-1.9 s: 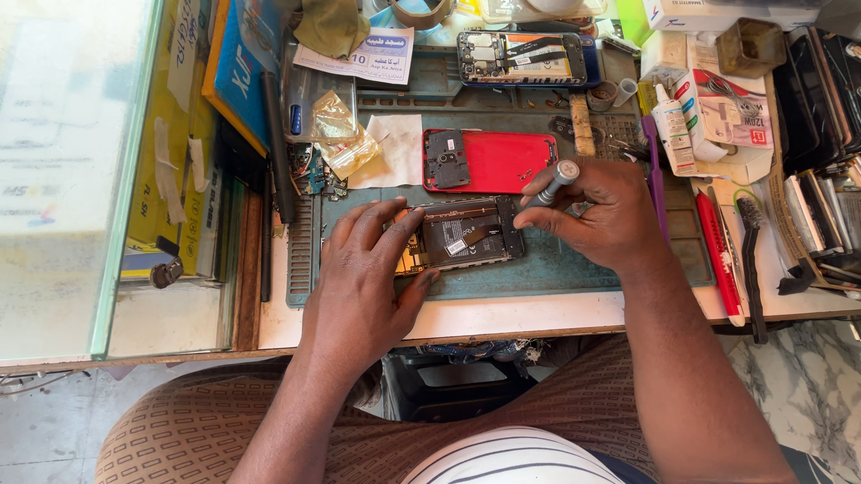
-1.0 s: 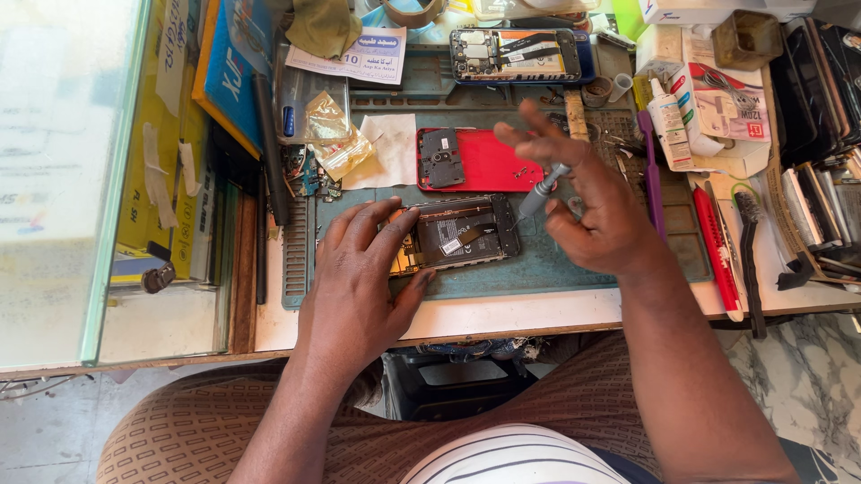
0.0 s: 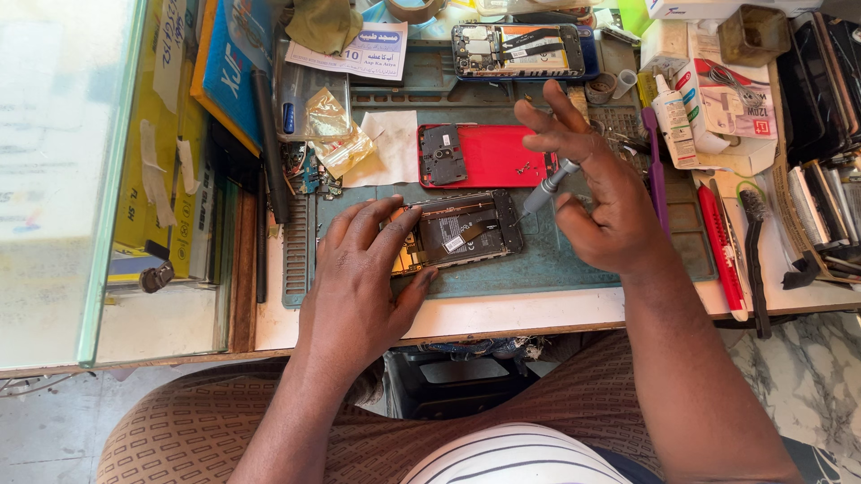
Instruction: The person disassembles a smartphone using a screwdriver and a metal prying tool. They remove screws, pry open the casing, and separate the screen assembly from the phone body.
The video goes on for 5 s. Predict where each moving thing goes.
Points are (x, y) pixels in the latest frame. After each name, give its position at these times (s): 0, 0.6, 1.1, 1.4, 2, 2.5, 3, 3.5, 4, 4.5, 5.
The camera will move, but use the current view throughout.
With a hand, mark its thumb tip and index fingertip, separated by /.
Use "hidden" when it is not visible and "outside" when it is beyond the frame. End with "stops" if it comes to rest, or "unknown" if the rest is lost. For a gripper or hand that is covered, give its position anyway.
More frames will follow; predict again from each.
silver precision screwdriver: (545, 188) (549, 187) (545, 184) (546, 188) (574, 156) (597, 134) (551, 205) (546, 210) (536, 221) (531, 221) (541, 218)
right hand: (556, 199)/(528, 151) (535, 199)/(529, 147) (541, 192)/(529, 143) (556, 185)/(530, 144) (544, 171)/(586, 99) (576, 128)/(588, 124) (526, 232)/(529, 211) (514, 241)/(524, 216) (517, 248)/(504, 206) (529, 235)/(519, 204) (527, 240)/(515, 198)

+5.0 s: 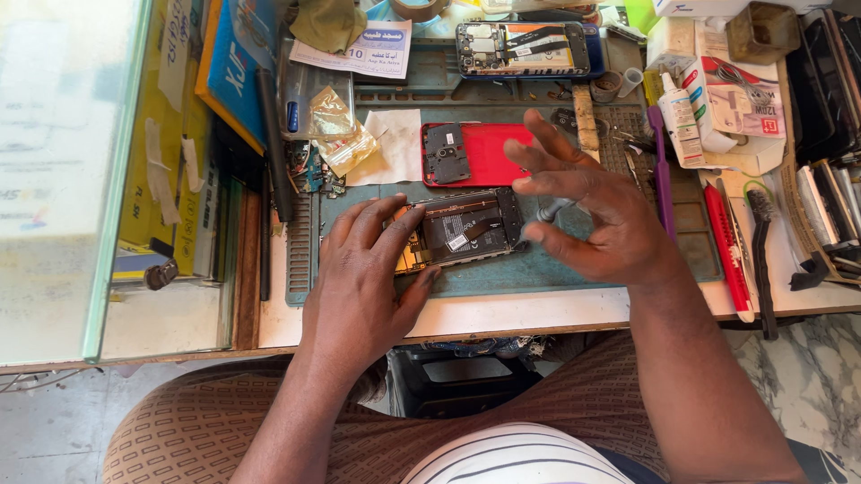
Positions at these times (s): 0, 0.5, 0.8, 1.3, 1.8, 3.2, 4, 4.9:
silver precision screwdriver: (545, 215) (545, 211) (543, 216) (542, 216) (543, 213) (600, 144) (656, 101) (623, 183)
thin metal prying tool: (634, 175) (634, 175) (634, 175) (634, 175) hidden hidden hidden (651, 222)
right hand: (531, 237)/(519, 194) (539, 227)/(522, 181) (547, 224)/(524, 174) (555, 219)/(519, 175) (561, 224)/(523, 169) (575, 150)/(591, 122) (620, 106)/(628, 123) (671, 231)/(685, 219)

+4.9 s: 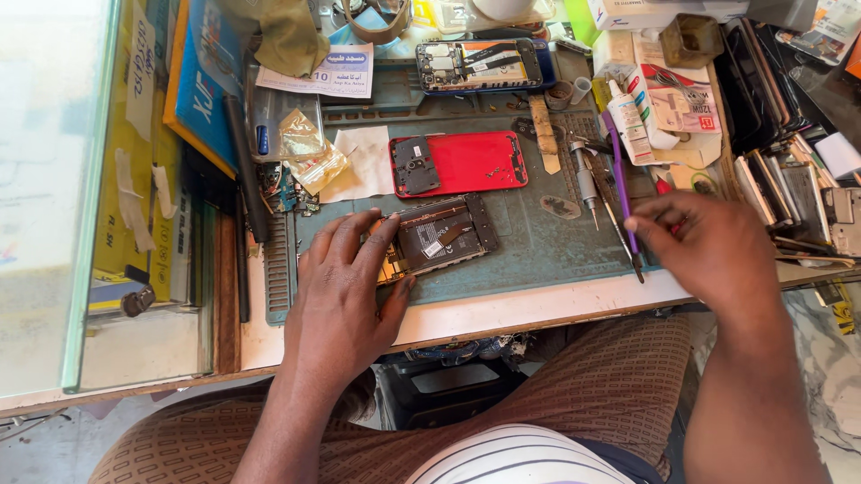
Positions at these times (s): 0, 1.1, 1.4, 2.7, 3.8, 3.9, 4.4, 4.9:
opened black smartphone body: (428, 239) (422, 242) (427, 253) (439, 256) (436, 256) (438, 256) stops
thin metal prying tool: (613, 218) (672, 242) (707, 241) (589, 332) (552, 356) (556, 357) (567, 348) (601, 324)
left hand: (404, 282)/(389, 217) (397, 280)/(390, 212) (398, 289)/(392, 212) (493, 295)/(454, 214) (486, 293)/(456, 218) (485, 292)/(457, 219) (491, 295)/(462, 223) (496, 298)/(463, 221)
right hand: (632, 225)/(643, 213) (657, 232)/(661, 234) (718, 233)/(705, 219) (519, 301)/(525, 294) (505, 305)/(511, 306) (507, 306)/(513, 307) (519, 304)/(523, 297) (531, 307)/(543, 302)

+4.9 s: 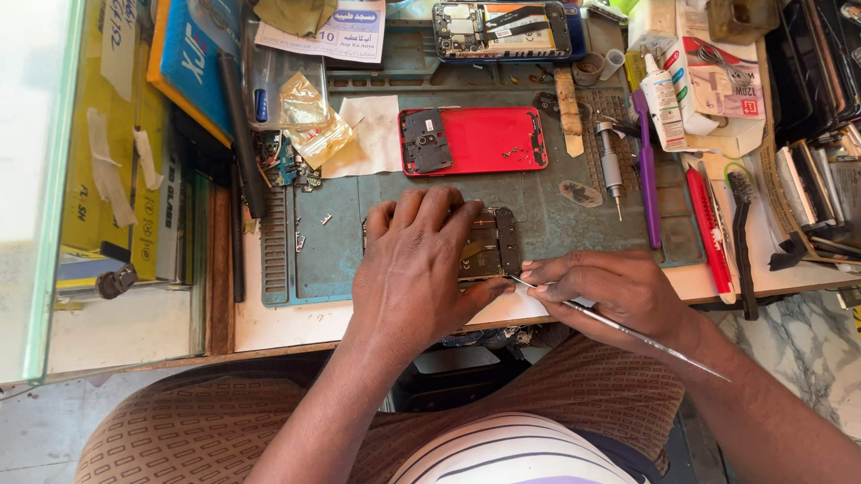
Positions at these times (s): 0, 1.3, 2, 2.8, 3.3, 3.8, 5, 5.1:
opened black smartphone body: (448, 246) (448, 246) (450, 248) (446, 248) (437, 253) (427, 254) stops
thin metal prying tool: (616, 327) (581, 368) (622, 359) (663, 265) (666, 228) (486, 135) (626, 209) (626, 209)
small black phone speaker cover: (507, 241) (507, 241) (514, 250) (564, 200) (553, 149) (423, 137) (390, 152) (390, 152)
left hand: (503, 291)/(473, 205) (495, 288)/(472, 208) (498, 273)/(472, 206) (514, 283)/(467, 197) (458, 257)/(429, 189) (409, 230)/(386, 177) (385, 298)/(383, 197) (384, 300)/(385, 196)
right hand: (540, 303)/(554, 299) (523, 308)/(525, 299) (539, 282)/(545, 274) (598, 196)/(607, 190) (585, 129)/(591, 124) (437, 103)/(442, 93) (528, 256)/(527, 196) (476, 278)/(461, 193)

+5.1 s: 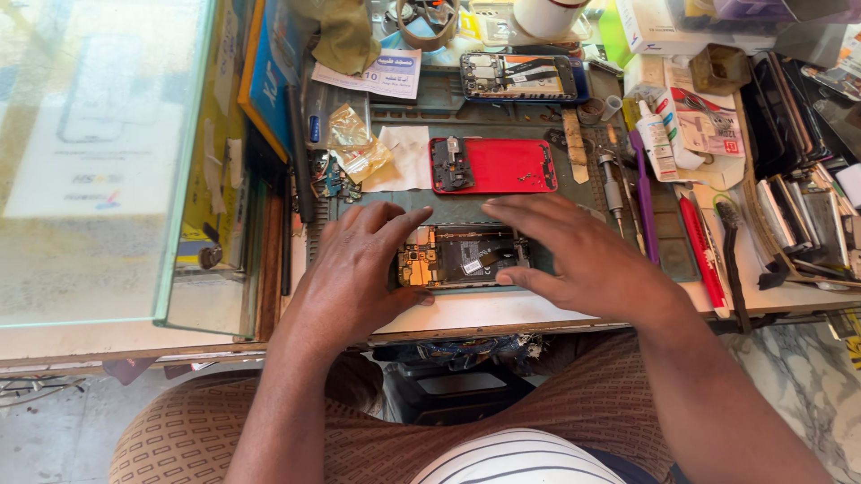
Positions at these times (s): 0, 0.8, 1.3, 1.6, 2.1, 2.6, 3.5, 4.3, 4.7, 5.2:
opened black smartphone body: (460, 257) (492, 205) (445, 202) (471, 222) (485, 224) (481, 222) (444, 218) (433, 215) (420, 217) (407, 218)
silver-backed phone screen with flex cable: hidden hidden hidden (485, 215) (505, 215) (513, 219) (552, 221) (573, 228) (592, 218) (632, 214)
left hand: (420, 298)/(426, 207) (443, 236)/(380, 168) (481, 245)/(404, 141) (489, 274)/(448, 138) (491, 283)/(474, 143) (495, 282)/(467, 139) (473, 271)/(403, 136) (459, 261)/(383, 140) (446, 271)/(389, 138) (430, 265)/(371, 137)
right hand: (502, 279)/(490, 207) (513, 234)/(528, 204) (458, 279)/(476, 235) (479, 288)/(478, 209) (487, 285)/(480, 201) (503, 285)/(496, 197) (532, 275)/(533, 194) (536, 276)/(558, 193) (563, 268)/(565, 183) (613, 264)/(598, 182)

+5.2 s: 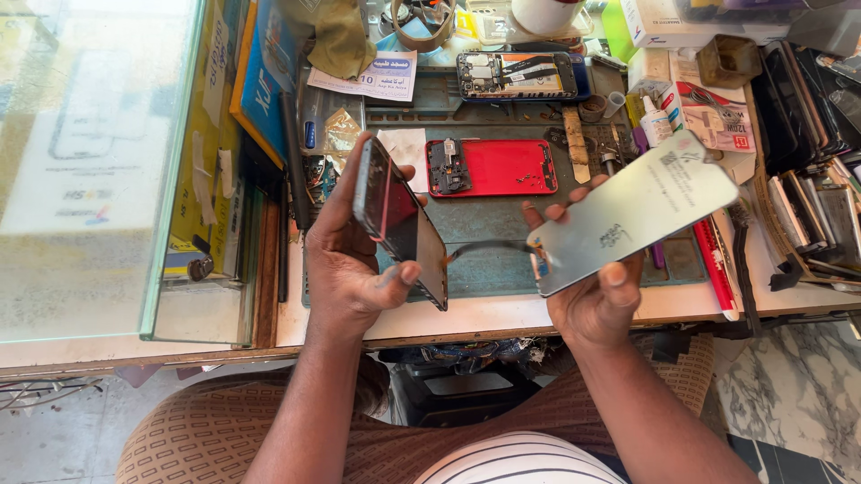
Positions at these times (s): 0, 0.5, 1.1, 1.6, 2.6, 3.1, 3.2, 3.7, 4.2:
opened black smartphone body: (400, 222) (380, 219) (401, 222) (408, 222) (413, 222) stops
silver-backed phone screen with flex cable: (631, 214) (634, 212) (600, 212) (591, 210) stops
left hand: (421, 269)/(365, 142) (374, 247)/(369, 159) (393, 248)/(392, 162) (402, 230)/(403, 172) (418, 237)/(403, 174) (423, 239)/(389, 157) (423, 240)/(392, 156) (424, 240)/(382, 151) (429, 239)/(380, 148)
right hand: (610, 266)/(597, 182) (655, 257)/(608, 187) (651, 232)/(574, 194) (642, 225)/(565, 195) stops

